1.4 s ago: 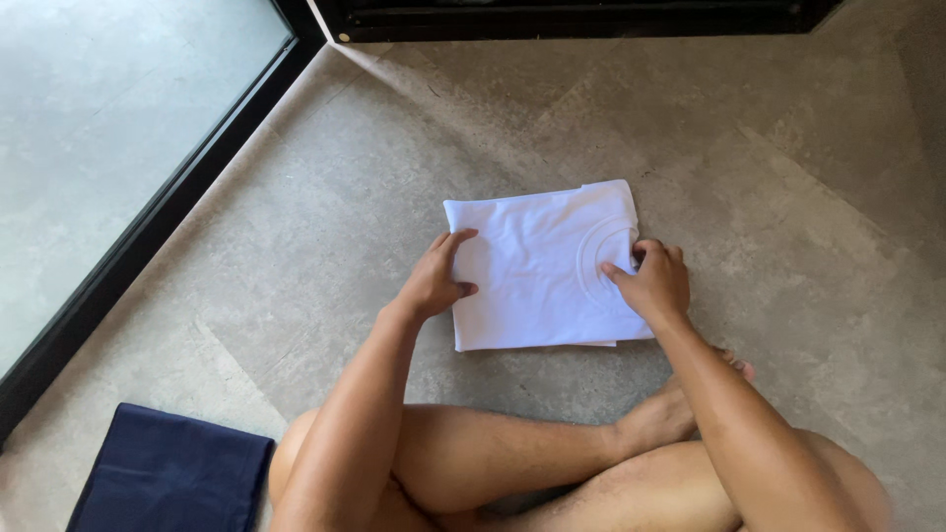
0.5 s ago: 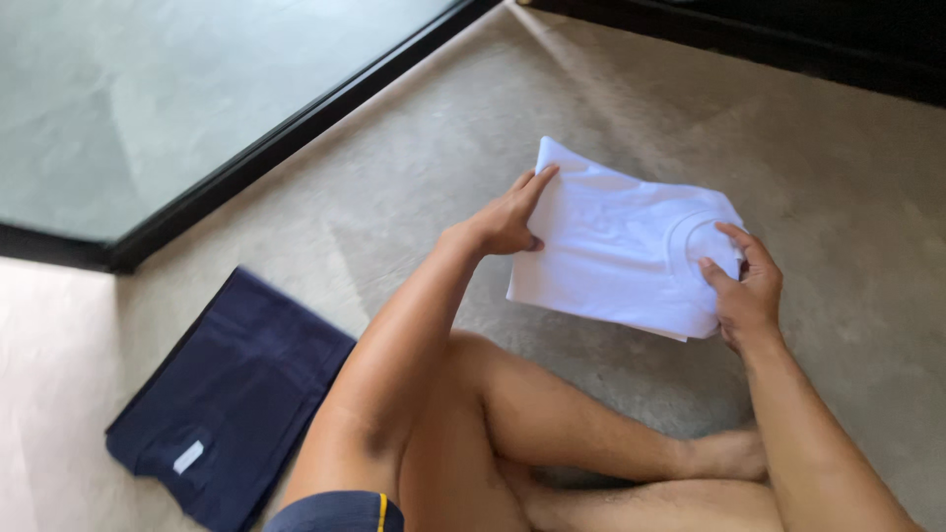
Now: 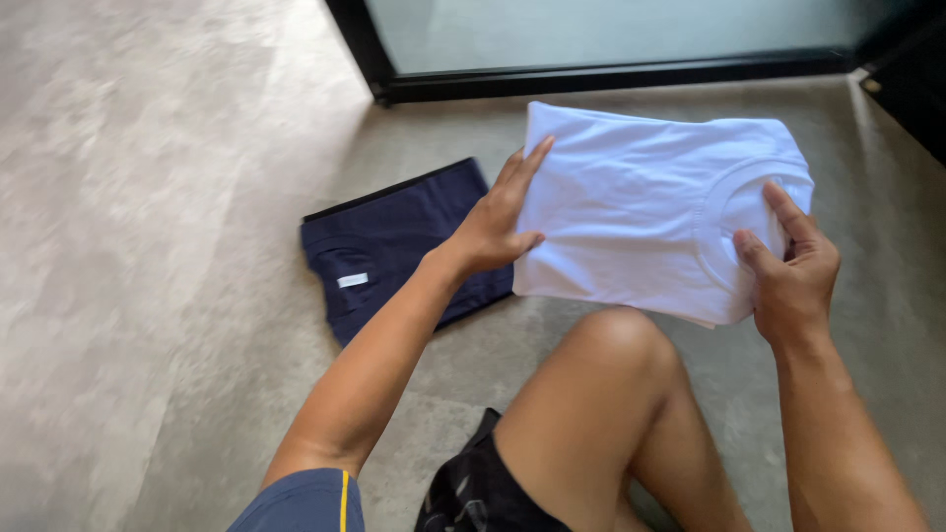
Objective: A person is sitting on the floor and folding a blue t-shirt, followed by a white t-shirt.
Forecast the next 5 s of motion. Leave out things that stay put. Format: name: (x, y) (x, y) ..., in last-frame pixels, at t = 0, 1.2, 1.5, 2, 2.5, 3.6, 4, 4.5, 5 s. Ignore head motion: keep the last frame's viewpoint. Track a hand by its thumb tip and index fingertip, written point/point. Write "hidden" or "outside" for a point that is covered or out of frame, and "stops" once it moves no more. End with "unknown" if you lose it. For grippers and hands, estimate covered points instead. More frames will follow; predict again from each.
folded white t-shirt: (658, 214) (390, 276) (381, 280) (364, 280) (352, 274) (361, 245) (361, 254) (352, 252) (368, 262)
left hand: (539, 243)/(548, 139) (422, 367)/(405, 376) (437, 379)/(437, 379) (380, 315)/(391, 319) (350, 260)/(343, 252) (367, 317)/(355, 305) (381, 343)/(374, 350) (396, 335)/(371, 288) (419, 313)/(395, 263)
right hand: (738, 236)/(769, 188) (456, 285)/(484, 246) (432, 373)/(487, 352) (457, 338)/(458, 329) (487, 317)/(488, 296) (522, 257)/(525, 235) (518, 267)/(529, 228) (484, 304)/(473, 247) (497, 291)/(482, 244)

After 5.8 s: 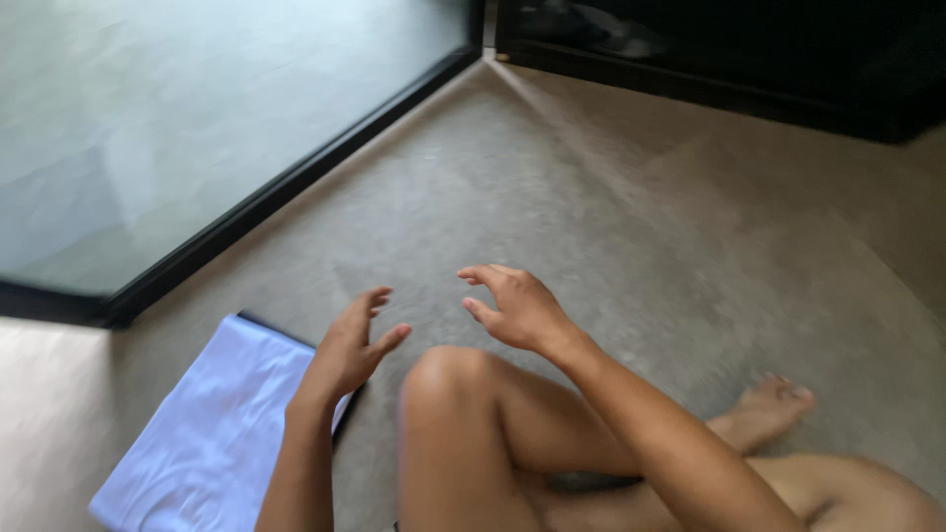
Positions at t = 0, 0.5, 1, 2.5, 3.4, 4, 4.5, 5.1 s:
navy blue t-shirt: hidden hidden outside outside outside (754, 249) (619, 202) (627, 176)
left hand: (410, 333)/(390, 291) (698, 391)/(701, 360) outside outside (907, 229)/(927, 220) (503, 134)/(510, 123) (413, 82)/(416, 82) (478, 181)/(445, 159)
right hand: (470, 303)/(463, 275) (834, 459)/(834, 431) outside outside outside outside (904, 283)/(895, 255) (718, 284)/(772, 272)

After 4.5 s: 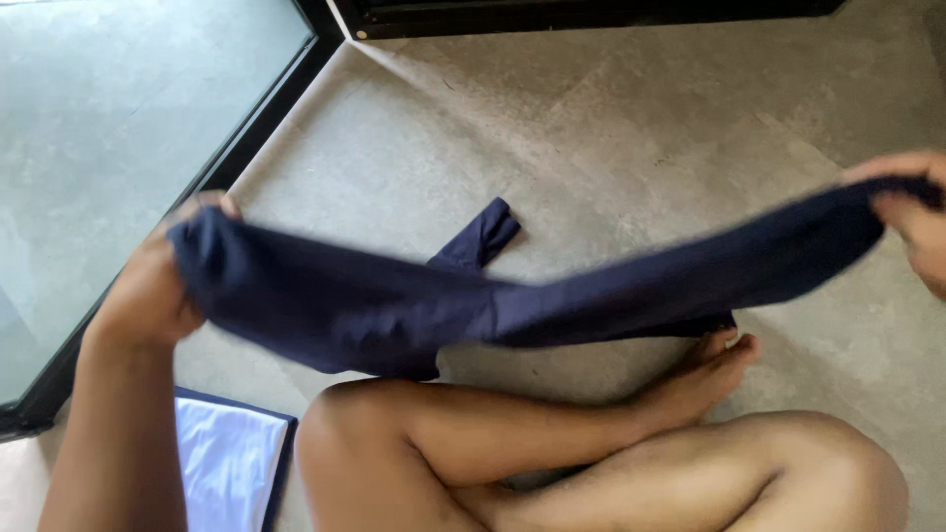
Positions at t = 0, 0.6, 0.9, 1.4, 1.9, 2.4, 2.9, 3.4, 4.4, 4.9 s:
navy blue t-shirt: (517, 307) (534, 190) (537, 196) (540, 194) (534, 209) (529, 224) (526, 234) (524, 231) (514, 209) (520, 205)
left hand: (223, 226)/(230, 221) (382, 241)/(339, 227) (396, 259)/(390, 255) (372, 254)/(357, 242) (332, 285)/(339, 265) (368, 359)/(361, 323) (349, 352)/(329, 321) (338, 395)/(354, 346) (309, 247)/(307, 223) (346, 300)/(328, 287)
right hand: (879, 205)/(860, 178) (678, 255)/(732, 213) (708, 287)/(736, 255) (728, 287)/(736, 272) (740, 307)/(757, 261) (750, 311)/(736, 294) (746, 317)/(728, 311) (749, 326)/(732, 323) (775, 229)/(771, 223) (724, 260)/(735, 249)

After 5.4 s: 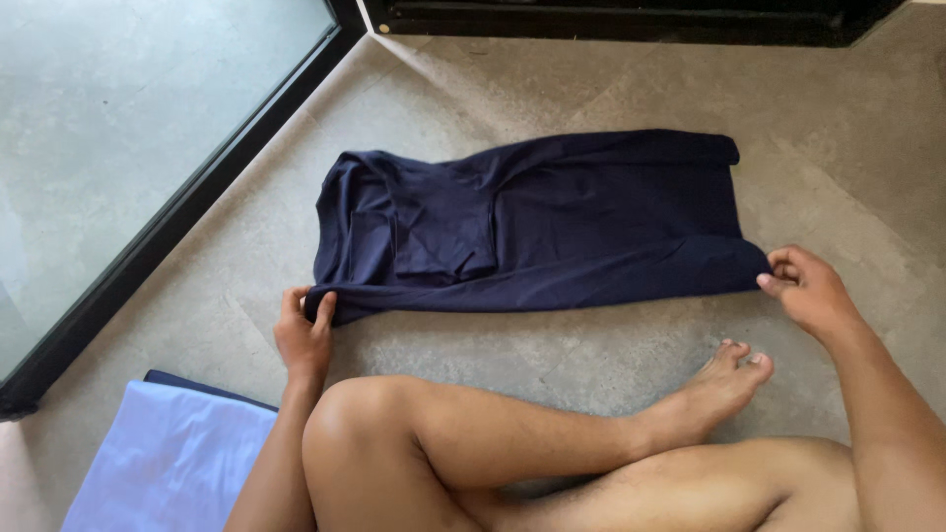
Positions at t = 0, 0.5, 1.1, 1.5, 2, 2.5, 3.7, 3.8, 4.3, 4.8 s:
navy blue t-shirt: (532, 229) (534, 258) (533, 258) (535, 251) (531, 254) (534, 248) (524, 243) (523, 255) (502, 243) (492, 239)
left hand: (329, 296)/(315, 297) (340, 291)/(326, 280) (416, 215)/(395, 220) (415, 188)/(394, 152) (400, 266)/(393, 264) (372, 261)/(335, 229) (322, 329)/(296, 311) (325, 330)/(299, 311) (318, 331)/(291, 313) (308, 340)/(288, 317)
right hand: (762, 281)/(765, 273) (732, 296)/(745, 290) (726, 300)/(749, 309) (726, 299)/(747, 309) (723, 287)/(756, 308) (731, 273)/(748, 277) (474, 263)/(469, 232) (428, 266)/(421, 221) (407, 210)/(395, 180) (342, 180)/(340, 181)

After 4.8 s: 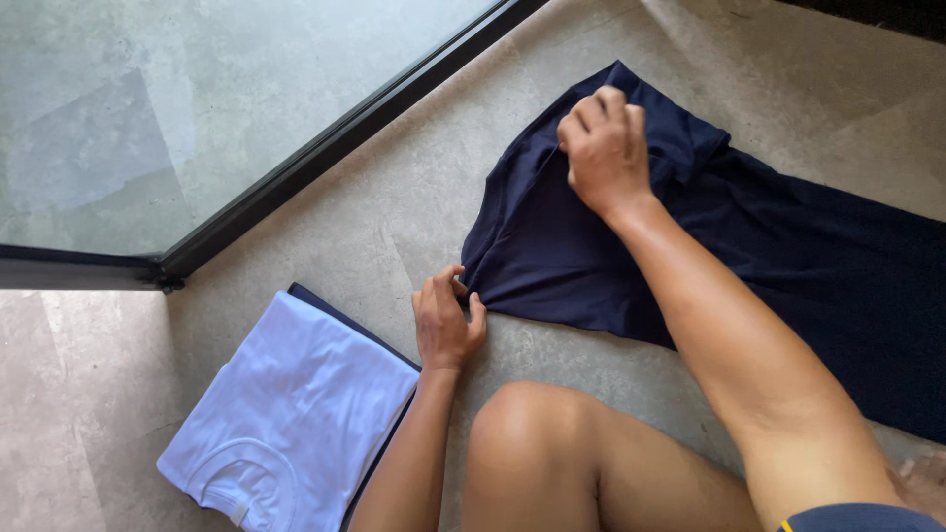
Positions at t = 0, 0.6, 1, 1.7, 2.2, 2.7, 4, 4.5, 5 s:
left hand: (471, 299)/(462, 270) (466, 288)/(456, 270) (468, 290)/(464, 267) (468, 285)/(462, 263) (518, 308)/(528, 280) (514, 310)/(522, 281) (521, 302)/(517, 273) (513, 306)/(533, 292) (535, 323)/(530, 288)
right hand: (569, 136)/(569, 137) (852, 335)/(875, 290) (944, 435)/outside outside (783, 305)/(786, 274) (572, 164)/(577, 120) (605, 314)/(616, 267) (636, 301)/(639, 277) (627, 308)/(639, 273)

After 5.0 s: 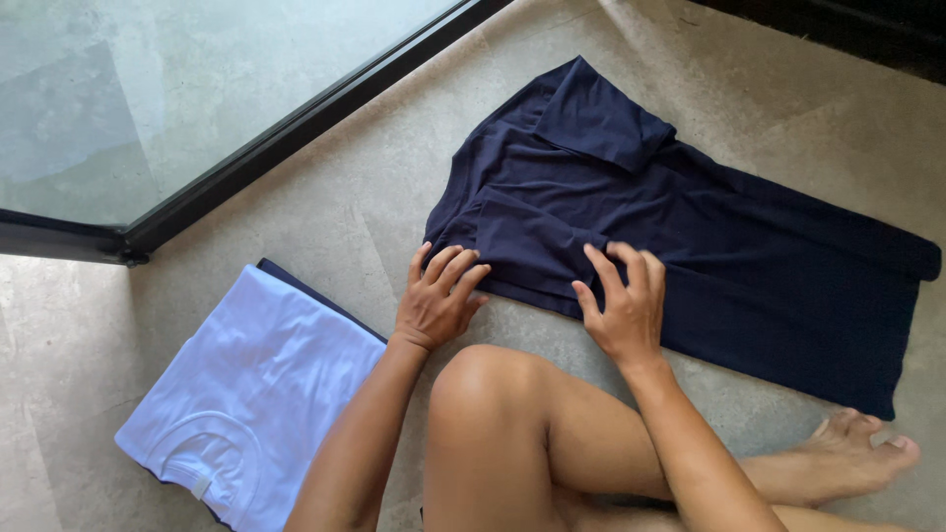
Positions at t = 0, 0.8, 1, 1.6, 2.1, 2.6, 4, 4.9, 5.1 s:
navy blue t-shirt: (668, 251) (661, 247) (661, 247) (661, 247) (675, 258) (683, 268) (686, 272) (683, 291) (686, 290)
left hand: (492, 297)/(489, 264) (490, 292)/(500, 261) (486, 290)/(503, 263) (468, 290)/(485, 260) (475, 325)/(497, 290) (508, 230)/(504, 204) (584, 87)/(576, 86) (547, 184)/(509, 143) (520, 218)/(489, 176)
right hand: (577, 281)/(588, 248) (635, 301)/(664, 249) (762, 355)/(779, 295) (874, 403)/(915, 379) (861, 424)/(918, 389) (883, 379)/(922, 375) (915, 258)/(920, 253) (898, 357)/(879, 346) (916, 362)/(900, 350)

